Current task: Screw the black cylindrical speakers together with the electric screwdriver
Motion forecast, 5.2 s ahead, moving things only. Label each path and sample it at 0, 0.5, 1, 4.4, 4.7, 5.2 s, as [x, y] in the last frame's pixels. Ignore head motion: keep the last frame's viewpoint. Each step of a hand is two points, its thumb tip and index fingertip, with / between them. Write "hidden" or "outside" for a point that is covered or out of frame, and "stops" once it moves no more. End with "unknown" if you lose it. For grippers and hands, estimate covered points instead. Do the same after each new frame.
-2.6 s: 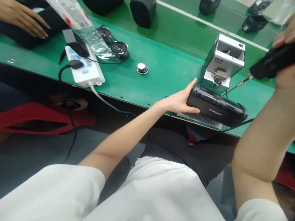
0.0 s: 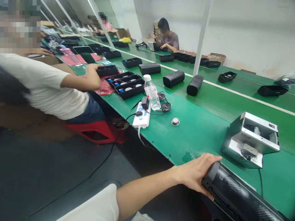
black cylindrical speaker: [242, 196] [244, 202] [243, 199] [199, 118] [235, 98] [241, 105]
black cylindrical speaker: [195, 85] [195, 85] [195, 85] [195, 85] [195, 85] [210, 89]
left hand: [216, 207]/[223, 159] [216, 203]/[222, 157] [214, 200]/[223, 157] [185, 119]/[175, 107] [227, 99]/[218, 93] [219, 91]/[214, 88]

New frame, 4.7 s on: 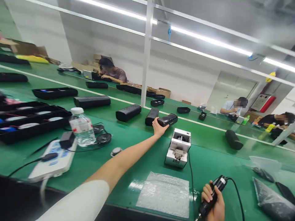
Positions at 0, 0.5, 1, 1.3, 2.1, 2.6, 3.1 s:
black cylindrical speaker: [167, 120] [172, 124] stops
black cylindrical speaker: [152, 117] [151, 116] [155, 118] [149, 119] [174, 181] [168, 189] [164, 184]
black electric screwdriver: [212, 197] [212, 198] [213, 198] [213, 199] [214, 196] [206, 170] [194, 135]
left hand: [165, 122]/[158, 118] [160, 116]/[156, 115] [158, 118]/[156, 120] [152, 114]/[152, 119] [153, 188]/[170, 168] [147, 208]/[156, 165] [153, 215]/[157, 165]

